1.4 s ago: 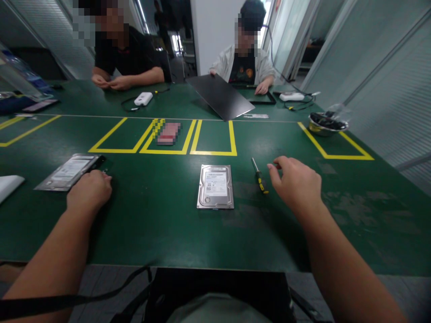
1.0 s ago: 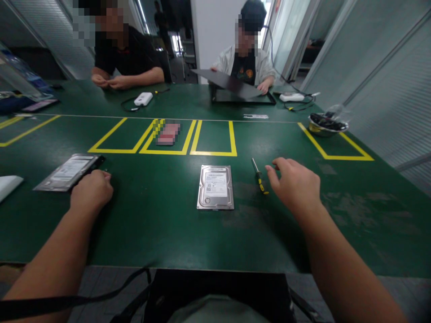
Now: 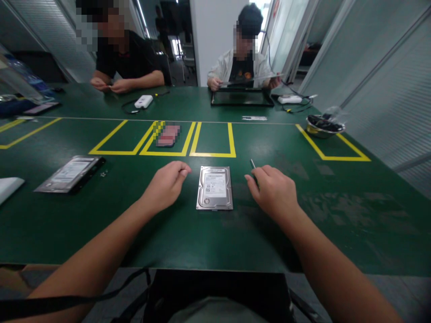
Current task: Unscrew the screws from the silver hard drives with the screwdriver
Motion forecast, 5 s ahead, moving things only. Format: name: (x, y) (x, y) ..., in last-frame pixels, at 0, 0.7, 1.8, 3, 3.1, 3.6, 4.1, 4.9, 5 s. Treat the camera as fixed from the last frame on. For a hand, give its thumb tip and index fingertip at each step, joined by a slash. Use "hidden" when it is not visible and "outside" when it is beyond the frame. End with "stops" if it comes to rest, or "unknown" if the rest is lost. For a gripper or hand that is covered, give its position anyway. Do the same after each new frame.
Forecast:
left hand: (186, 171)/(189, 172) (229, 179)/(225, 180) (229, 186)/(222, 182) (225, 192)/(228, 189) (224, 191)/(226, 189) (232, 208)/(230, 207) (231, 208)/(229, 209) (232, 208)/(233, 209) (232, 208)/(234, 209)
right hand: (249, 176)/(256, 180) (225, 194)/(226, 196) (230, 191)/(228, 195) (229, 189)/(226, 194) (230, 189)/(227, 193) (238, 185)/(236, 187) (241, 184)/(237, 186) (253, 181)/(255, 177) (255, 182)/(257, 178)

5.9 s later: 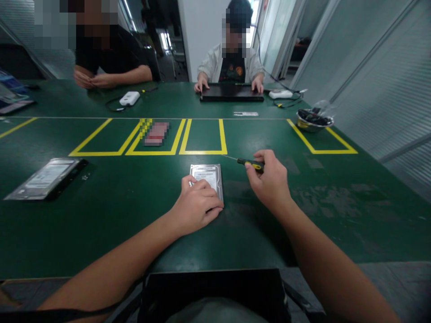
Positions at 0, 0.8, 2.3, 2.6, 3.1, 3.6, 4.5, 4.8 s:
black and yellow screwdriver: (248, 162) (256, 172) (237, 184) (234, 187) (229, 190) (226, 191) stops
right hand: (250, 164)/(254, 156) (262, 165)/(269, 150) (237, 188)/(244, 164) (235, 193)/(240, 168) (237, 195)/(233, 179) (233, 194)/(231, 181) (238, 187)/(229, 173) (235, 188)/(230, 178)

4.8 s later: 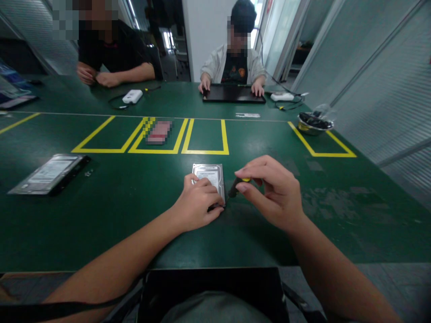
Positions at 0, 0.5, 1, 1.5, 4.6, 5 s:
left hand: (222, 208)/(221, 207) (222, 207)/(221, 207) (222, 207)/(221, 207) (222, 206)/(220, 207) (224, 205)/(232, 200) (223, 206)/(231, 200)
right hand: (240, 187)/(236, 177) (237, 190)/(230, 174) (243, 189)/(228, 175) (240, 190)/(228, 178) (233, 194)/(227, 178) (228, 196)/(227, 178)

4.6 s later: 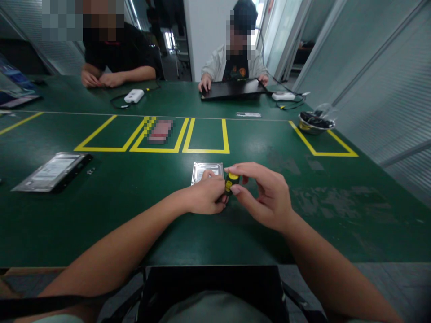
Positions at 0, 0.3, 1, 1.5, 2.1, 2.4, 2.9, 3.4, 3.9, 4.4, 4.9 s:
silver hard drive: (208, 179) (208, 180) (208, 185) (207, 185) (207, 185) (208, 185) (208, 184) (201, 186) (192, 186) (191, 186) (185, 189)
black and yellow screwdriver: (230, 184) (230, 184) (261, 163) (236, 167) (234, 171) (233, 173) (234, 166) stops
left hand: (225, 203)/(233, 198) (223, 204)/(232, 198) (212, 188)/(221, 170) (205, 176)/(204, 167) (206, 177)/(201, 159) (206, 177)/(200, 156) (206, 177)/(200, 156) (200, 176)/(189, 153) (208, 194)/(193, 155) (205, 193)/(192, 157) (193, 199)/(186, 161)
right hand: (234, 191)/(227, 175) (228, 193)/(227, 175) (258, 160)/(264, 153) (238, 177)/(238, 175) (234, 181)/(233, 176) (232, 181)/(231, 176) (228, 185)/(223, 184) (219, 193)/(214, 189) (218, 195)/(211, 187) (220, 195)/(216, 189) (219, 199)/(215, 193)

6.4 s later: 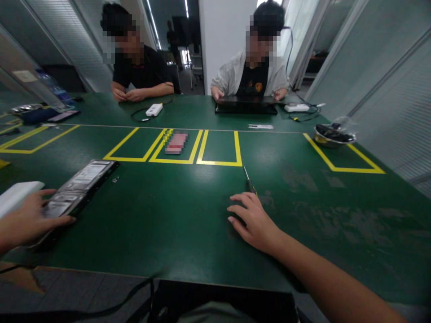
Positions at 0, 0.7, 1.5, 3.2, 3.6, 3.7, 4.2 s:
silver hard drive: (61, 208) (74, 192) (86, 177) hidden hidden hidden (93, 170)

